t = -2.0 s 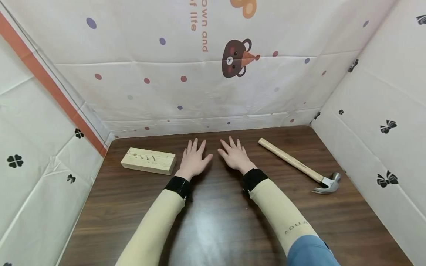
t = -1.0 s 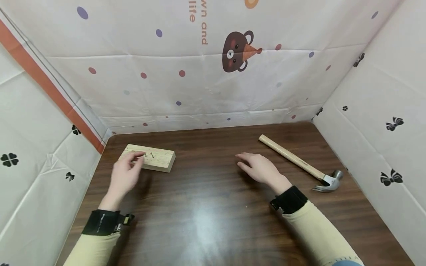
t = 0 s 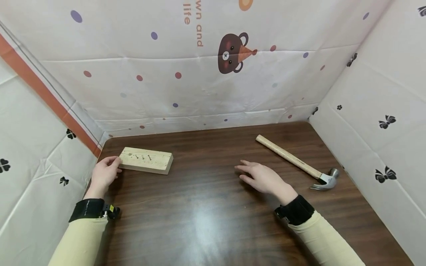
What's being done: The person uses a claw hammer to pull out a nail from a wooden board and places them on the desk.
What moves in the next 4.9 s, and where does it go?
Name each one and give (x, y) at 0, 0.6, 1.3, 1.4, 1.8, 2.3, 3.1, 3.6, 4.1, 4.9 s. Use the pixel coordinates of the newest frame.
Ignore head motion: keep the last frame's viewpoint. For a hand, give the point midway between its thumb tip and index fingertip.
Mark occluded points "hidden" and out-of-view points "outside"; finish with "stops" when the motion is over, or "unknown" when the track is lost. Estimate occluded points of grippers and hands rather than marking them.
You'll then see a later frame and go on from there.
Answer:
wooden block: (145, 160) (148, 160) (176, 158) (181, 158) (203, 158) (215, 159) (217, 159) (202, 157) stops
small metal nail: (150, 158) (153, 158) (178, 157) (183, 158) (202, 159) (212, 162) stops
small metal nail: (143, 157) (147, 157) (173, 154) (178, 155) (198, 156) (210, 158) stops
left hand: (116, 158) (125, 157) (157, 149) (164, 148) (189, 147) (203, 146) (208, 146) (208, 146) (204, 143) (203, 156)

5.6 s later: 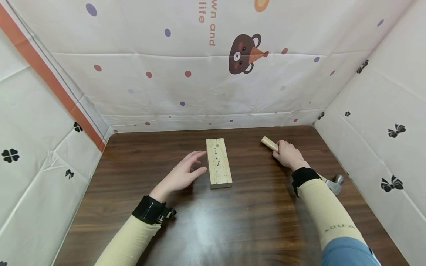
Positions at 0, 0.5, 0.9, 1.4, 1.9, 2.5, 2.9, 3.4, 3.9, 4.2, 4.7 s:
claw hammer with wooden handle: (304, 166) (304, 166) (304, 166) (301, 164) (272, 137) (249, 148) (241, 149) (231, 145) (240, 148) (242, 151) (248, 160)
left hand: (207, 161) (205, 161) (205, 160) (208, 158) (225, 156) (250, 158) (245, 162) (241, 157) (244, 163) (245, 166) (251, 169)
right hand: (279, 149) (279, 147) (278, 149) (278, 147) (265, 124) (242, 117) (235, 119) (264, 105) (247, 129) (240, 127) (246, 137)

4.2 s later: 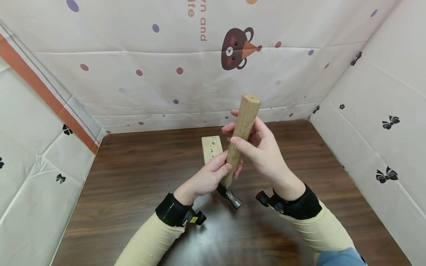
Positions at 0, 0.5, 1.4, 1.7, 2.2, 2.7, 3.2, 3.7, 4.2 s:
claw hammer with wooden handle: (236, 149) (243, 158) (237, 154) (226, 145) (222, 142) stops
left hand: (241, 164) (246, 167) (216, 133) (207, 137) (209, 140) stops
right hand: (234, 125) (240, 135) (231, 122) (219, 104) (212, 99) (211, 96) (215, 95) (213, 99) (209, 99)

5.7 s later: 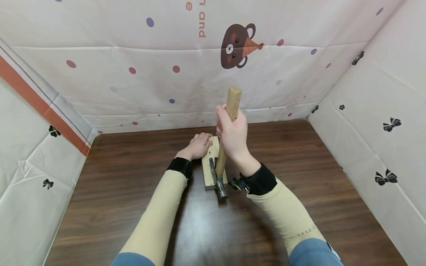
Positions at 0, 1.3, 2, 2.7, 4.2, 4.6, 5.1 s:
claw hammer with wooden handle: (223, 149) (240, 154) (246, 162) (245, 164) (245, 171) (255, 172) (254, 173)
small metal nail: hidden (214, 160) (210, 170) (211, 169) (205, 208) (215, 204) (215, 204)
left hand: (214, 139) (208, 147) (209, 173) (207, 173) (203, 221) (212, 217) (213, 216)
right hand: (219, 110) (253, 124) (263, 132) (261, 133) (252, 148) (263, 148) (262, 148)

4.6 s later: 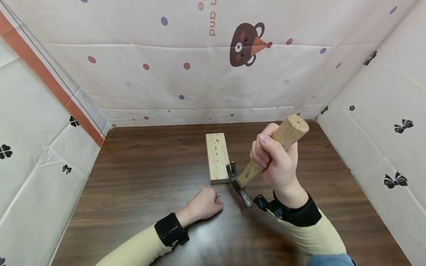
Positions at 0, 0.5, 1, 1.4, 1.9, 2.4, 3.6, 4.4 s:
claw hammer with wooden handle: (258, 164) (257, 164) (259, 165) (256, 160) (249, 149) (232, 141) (221, 133) (221, 132)
left hand: (216, 209) (217, 208) (217, 209) (222, 210) (208, 174) (210, 134) (215, 139) (215, 139)
right hand: (266, 142) (266, 142) (266, 142) (262, 133) (249, 115) (224, 103) (212, 90) (213, 90)

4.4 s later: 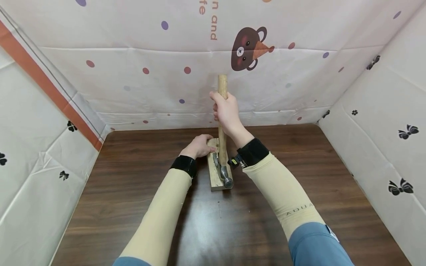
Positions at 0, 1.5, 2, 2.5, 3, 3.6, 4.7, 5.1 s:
claw hammer with wooden handle: (222, 137) (241, 165) (241, 169) (243, 167) (250, 170) (254, 177) stops
small metal nail: hidden (220, 160) (221, 159) (221, 160) (220, 165) (216, 175) (217, 170) (212, 161)
left hand: (215, 143) (215, 143) (215, 143) (216, 139) (215, 161) (214, 173) (215, 170) (213, 168)
right hand: (214, 95) (251, 147) (251, 158) (254, 154) (265, 155) (270, 163) (264, 163) (267, 161)

